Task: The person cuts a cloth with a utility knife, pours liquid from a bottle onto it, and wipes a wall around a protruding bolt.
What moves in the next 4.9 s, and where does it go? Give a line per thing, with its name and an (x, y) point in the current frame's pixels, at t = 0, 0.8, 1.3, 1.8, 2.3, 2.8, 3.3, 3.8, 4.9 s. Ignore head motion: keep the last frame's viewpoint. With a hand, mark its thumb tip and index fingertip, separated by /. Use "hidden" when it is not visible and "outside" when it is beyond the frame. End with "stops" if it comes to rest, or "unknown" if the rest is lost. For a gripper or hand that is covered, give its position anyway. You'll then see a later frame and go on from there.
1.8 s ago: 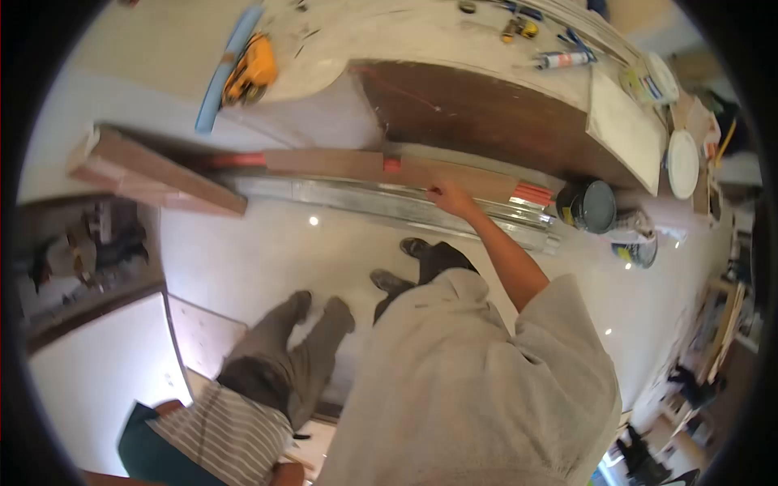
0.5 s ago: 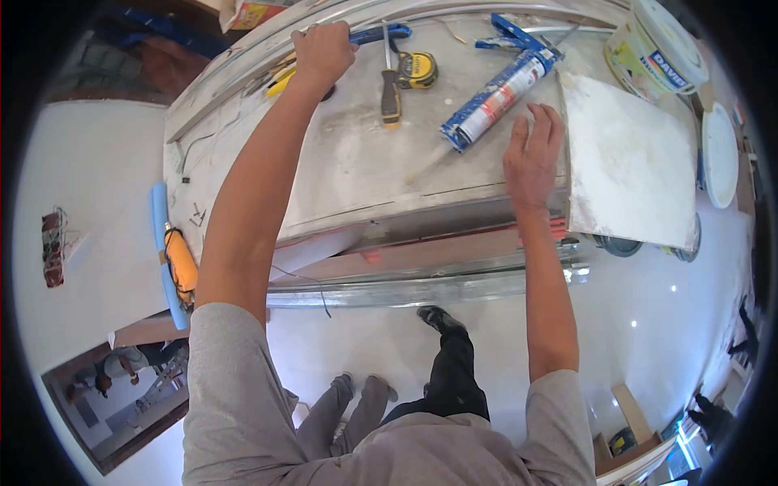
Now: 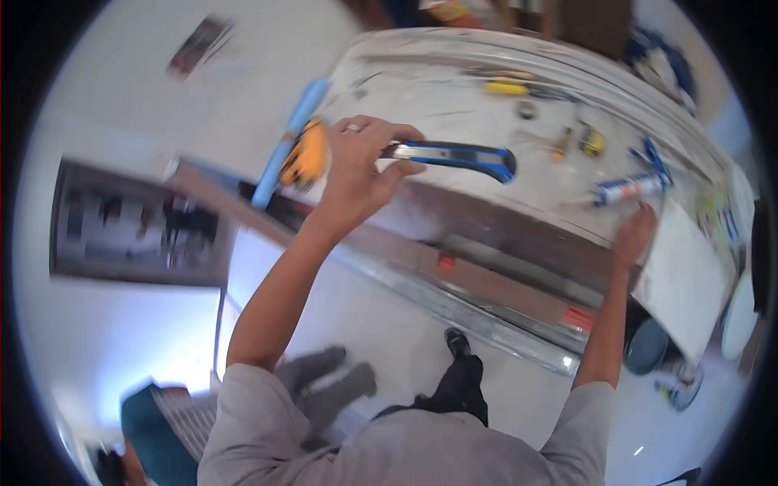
blue and black utility knife: (452, 156) outside outside outside outside outside outside outside outside
left hand: (419, 170)/(421, 141) outside outside outside stops
right hand: (637, 210)/(642, 201) outside outside outside outside outside outside outside outside

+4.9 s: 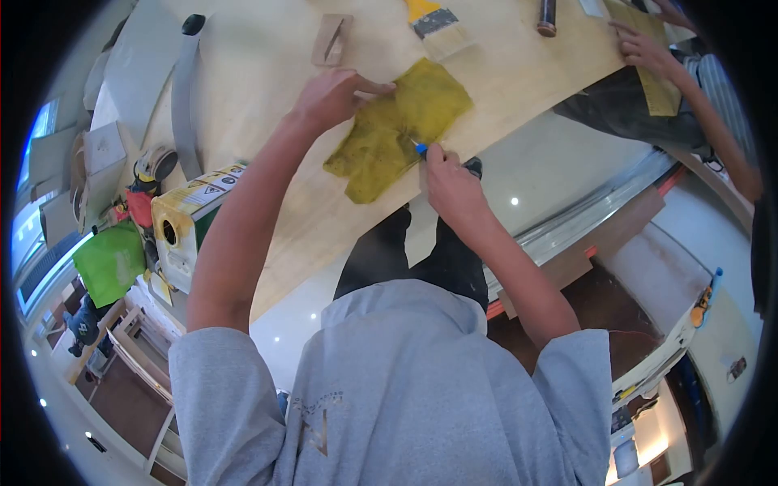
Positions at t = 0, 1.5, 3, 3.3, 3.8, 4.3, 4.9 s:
blue and black utility knife: (421, 149) (464, 198) (430, 93) (527, 223) (568, 354) hidden hidden
yellow cloth: (407, 122) (408, 118) (411, 111) (421, 107) (421, 107) (421, 107) (432, 110)
yellow cloth offcut: hidden hidden (328, 252) (350, 154) (365, 156) stops
left hand: (356, 100)/(390, 86) (358, 104)/(394, 86) (321, 269)/(320, 247) (338, 186)/(315, 151) (520, 281)/(541, 267) (545, 290)/(560, 275) (430, 274)/(424, 261)
right hand: (436, 172)/(437, 159) (472, 216)/(480, 210) (408, 123)/(426, 103) (509, 238)/(527, 227) (571, 354)/(568, 350) (621, 390)/(618, 391) (595, 283)/(595, 278)

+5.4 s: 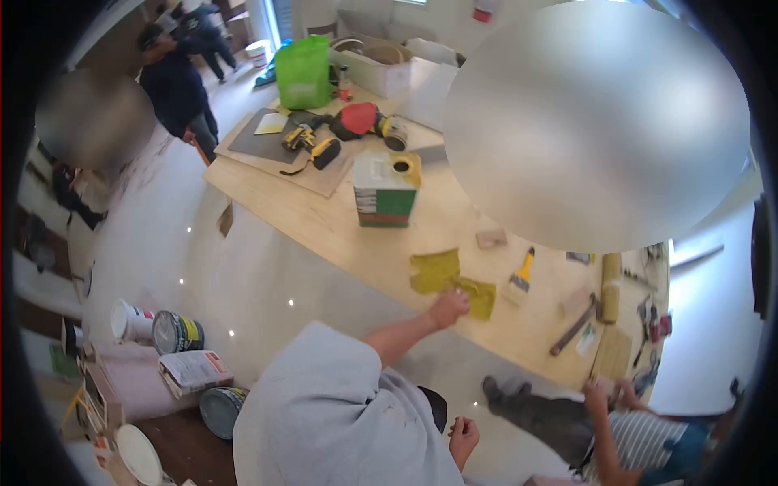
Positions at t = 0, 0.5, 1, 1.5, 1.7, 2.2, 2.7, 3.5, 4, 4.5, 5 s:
yellow cloth: (475, 298) (489, 332) (457, 330) (524, 215) (509, 203) (523, 259) (520, 217) (511, 163) (344, 169) (201, 173) (146, 190)
clear bottle with black cap: (489, 187) (489, 187) (489, 187) (489, 187) (489, 187) (489, 187) (489, 187) (489, 187) (379, 237) (244, 244) (175, 231)
left hand: (462, 313)/(465, 310) (495, 319)/(495, 312) (436, 335)/(438, 329) (381, 305)/(380, 298) (389, 316)/(388, 311) (437, 308)/(434, 305) (420, 321)/(417, 310) (416, 314)/(406, 297) (358, 245)/(367, 227) (203, 221)/(200, 217) (148, 208)/(142, 213)
right hand: (461, 419)/(457, 423) (490, 326)/(495, 313) (473, 314)/(464, 315) (523, 218)/(525, 222) (519, 207)/(522, 208) (540, 247)/(534, 260) (529, 216)/(528, 213) (506, 162)/(509, 157) (330, 160)/(328, 162) (188, 161)/(188, 164) (144, 178)/(143, 181)

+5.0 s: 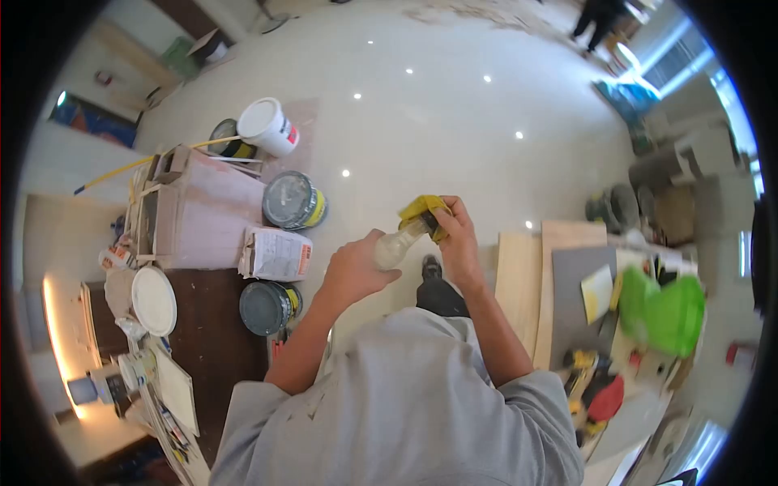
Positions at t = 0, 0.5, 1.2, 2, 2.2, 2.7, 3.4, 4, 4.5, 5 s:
yellow cloth: (424, 209) (378, 62) outside outside outside (194, 16) (142, 62) (124, 95) (114, 112) (104, 125)
clear bottle with black cap: (399, 244) (383, 127) (332, 22) (255, 9) (232, 17) (201, 42) (155, 79) (138, 103) (126, 116) (117, 129)
left hand: (399, 275)/(382, 244) (379, 100)/(367, 96) outside outside outside (191, 21)/(186, 29) (146, 58)/(143, 64) (127, 87)/(125, 94) (114, 107)/(114, 114) (106, 121)/(106, 127)
right hand: (442, 206)/(434, 203) (389, 55)/(384, 56) outside outside outside (192, 15)/(194, 16) (144, 59)/(142, 61) (124, 93)/(123, 96) (114, 110)/(113, 113) (104, 125)/(104, 127)

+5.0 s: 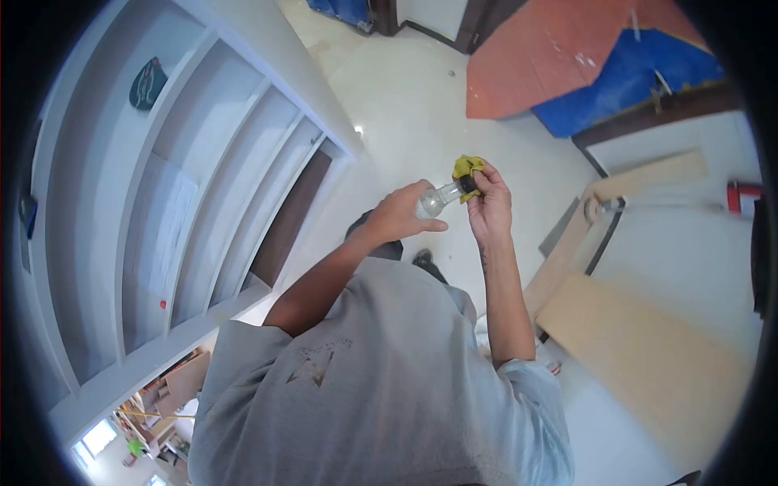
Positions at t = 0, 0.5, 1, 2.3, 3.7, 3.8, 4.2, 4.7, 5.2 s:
yellow cloth: (468, 174) (527, 38) outside outside hidden (105, 33) stops
clear bottle with black cap: (438, 199) outside outside outside (147, 19) (145, 19) (144, 18) (139, 21) (138, 22)
left hand: (444, 226)/(430, 192) outside outside outside (145, 21)/(148, 21) (144, 21)/(146, 21) (144, 19)/(146, 19) (140, 22)/(141, 21) (139, 23)/(140, 22)
right hand: (477, 168)/(473, 158) (525, 34)/(517, 33) outside outside unknown

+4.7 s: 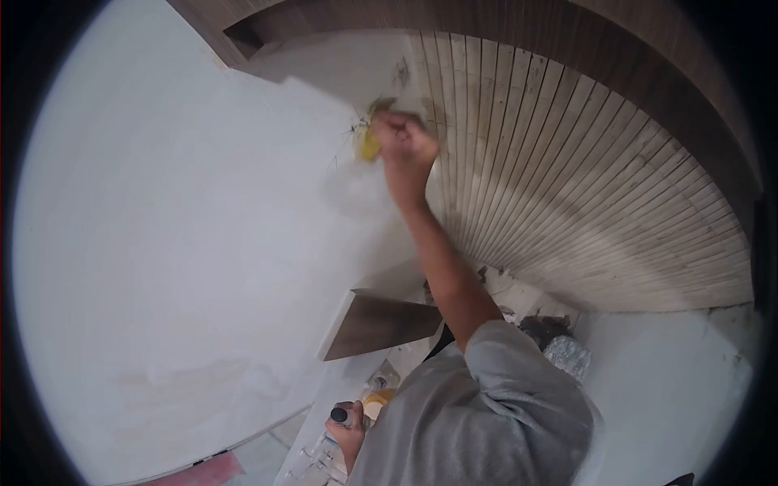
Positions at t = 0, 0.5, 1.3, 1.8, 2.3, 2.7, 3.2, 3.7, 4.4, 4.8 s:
yellow cloth: (370, 140) (362, 163) (362, 163) (350, 153) (365, 161) (366, 149) (361, 167) (378, 128) (368, 121) (374, 125)
clear bottle with black cap: (344, 419) (345, 412) (346, 403) (343, 399) (346, 405) stops
left hand: (357, 403)/(357, 408) (358, 397)/(358, 403) (360, 388)/(359, 395) stops
right hand: (374, 129)/(376, 130) (366, 152)/(367, 146) (362, 157)/(360, 149) (354, 147)/(355, 139) (371, 144)/(371, 141) (373, 145)/(370, 141) (368, 166)/(364, 154) (382, 123)/(383, 117) (367, 99)/(374, 97) (376, 116)/(378, 109)

